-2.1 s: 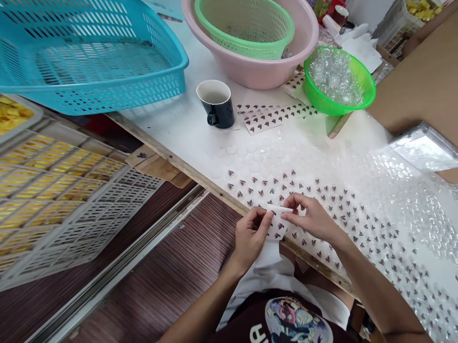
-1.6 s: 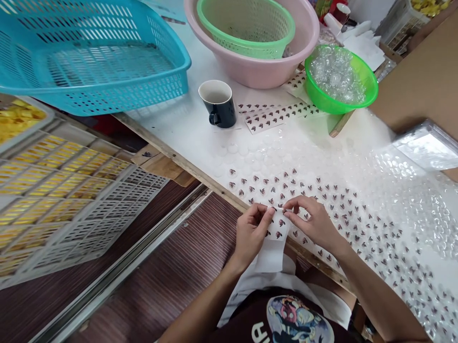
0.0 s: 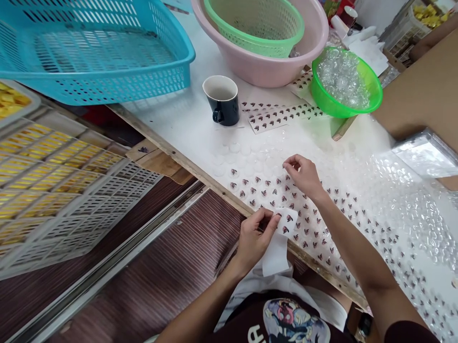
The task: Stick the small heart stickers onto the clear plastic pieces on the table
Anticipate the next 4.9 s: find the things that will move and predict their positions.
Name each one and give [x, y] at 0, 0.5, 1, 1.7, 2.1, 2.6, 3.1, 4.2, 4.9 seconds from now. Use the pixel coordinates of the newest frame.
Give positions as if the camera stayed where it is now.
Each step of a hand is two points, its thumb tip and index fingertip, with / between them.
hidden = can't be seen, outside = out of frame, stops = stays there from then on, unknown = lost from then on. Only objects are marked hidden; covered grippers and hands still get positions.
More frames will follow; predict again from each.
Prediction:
white heart sticker strip, nearly used up: [278, 240] [278, 239] [277, 238] [276, 244] [275, 242] [274, 239] [274, 241] [272, 251] [266, 255]
right hand: [289, 164]/[287, 163] [281, 170]/[278, 168] [282, 212]/[285, 210] [291, 206]/[291, 195] [280, 172]/[288, 157] [274, 171]/[268, 158] [250, 169]/[250, 170] [287, 212]/[287, 213] [233, 168]/[238, 150]

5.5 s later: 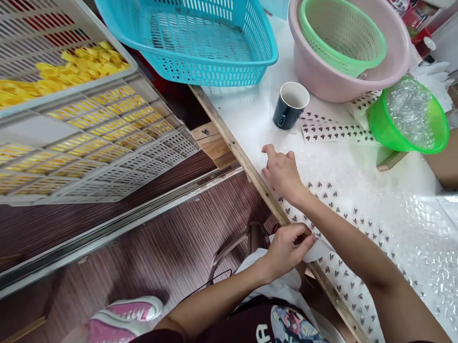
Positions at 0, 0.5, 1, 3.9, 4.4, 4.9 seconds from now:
white strip full of heart stickers: [336, 133] [336, 133] [336, 133] [342, 128] [339, 128] [367, 161]
left hand: [315, 237]/[309, 248] [316, 238]/[308, 248] [317, 236]/[309, 247] [324, 129]/[321, 124] [327, 130]/[324, 122] [383, 145]/[374, 137]
right hand: [269, 169]/[261, 156] [268, 155]/[265, 158] [268, 156]/[266, 158] unknown

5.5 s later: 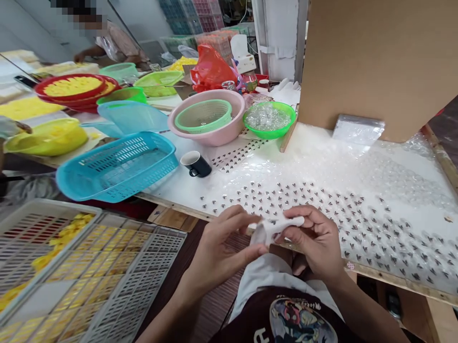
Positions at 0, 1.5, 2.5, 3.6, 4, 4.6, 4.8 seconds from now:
white strip full of heart stickers: [270, 230] [260, 225] [232, 223] [227, 226] [230, 224] [228, 224] [218, 223]
left hand: [268, 246]/[263, 221] [255, 214]/[256, 224] [223, 219]/[227, 228] [222, 221]/[226, 230] [223, 221]/[226, 229] [220, 221]/[223, 230] [209, 219]/[215, 225]
right hand: [284, 229]/[283, 217] [271, 218]/[271, 219] [204, 188]/[205, 178] [201, 194]/[198, 182] [207, 185]/[210, 187] [208, 186]/[208, 184] [211, 195]/[216, 201]

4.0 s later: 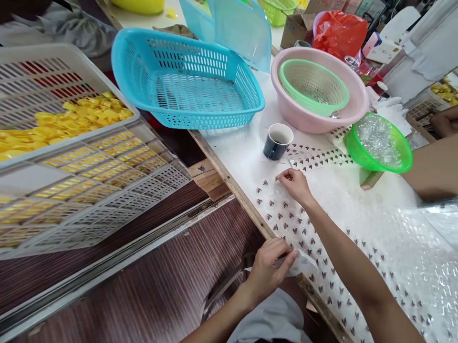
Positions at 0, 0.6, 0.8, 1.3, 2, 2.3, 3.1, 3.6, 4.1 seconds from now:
white strip full of heart stickers: [302, 264] [300, 262] [290, 253] [292, 313] [300, 255] [295, 256] [278, 250] stops
left hand: [295, 252]/[291, 263] [291, 249]/[287, 261] [283, 240]/[282, 249] [290, 246]/[288, 236] [299, 248]/[295, 252] [293, 243]/[289, 254] [275, 241]/[273, 254] stops
right hand: [279, 176]/[280, 180] [281, 178]/[282, 177] [301, 211]/[298, 219] [290, 250]/[289, 253] [313, 240]/[315, 223] [302, 241]/[307, 220] [277, 188]/[277, 175] [278, 187]/[276, 176] [283, 195]/[282, 197]

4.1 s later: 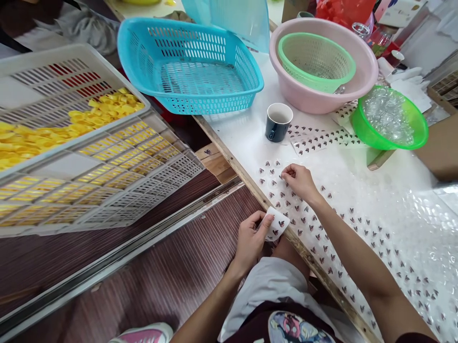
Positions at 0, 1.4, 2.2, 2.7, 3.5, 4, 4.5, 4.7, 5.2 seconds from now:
white strip full of heart stickers: [277, 224] [280, 226] [275, 235] [276, 231] [278, 224] [283, 227] [285, 234] [285, 236] [289, 229]
left hand: [274, 215]/[273, 228] [278, 214]/[276, 221] [274, 213]/[271, 223] [273, 213]/[271, 223] [275, 206]/[273, 211] [278, 209]/[277, 212] [281, 210]/[279, 219] [284, 211]/[280, 226] [286, 215]/[283, 223]
right hand: [283, 174]/[282, 176] [289, 206]/[290, 194] [292, 174]/[294, 163] [289, 164]/[289, 166] [280, 211]/[284, 215] [294, 205]/[294, 210] [292, 204]/[290, 198] [286, 209]/[288, 193] [304, 177]/[312, 163]

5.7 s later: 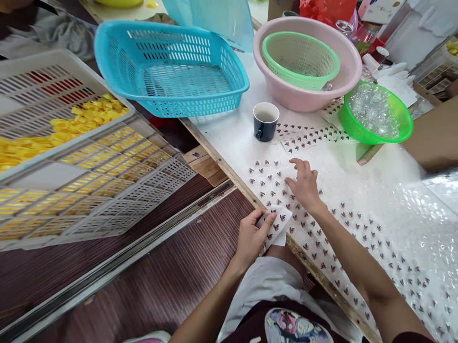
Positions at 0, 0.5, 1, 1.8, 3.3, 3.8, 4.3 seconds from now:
white strip full of heart stickers: [278, 227] [278, 227] [276, 227] [280, 237] stops
right hand: [291, 176]/[289, 163] [290, 169]/[288, 171] [291, 169]/[290, 171] [291, 211]/[291, 213] [287, 157]/[289, 147] [288, 160]/[282, 148] [293, 153]/[293, 148]

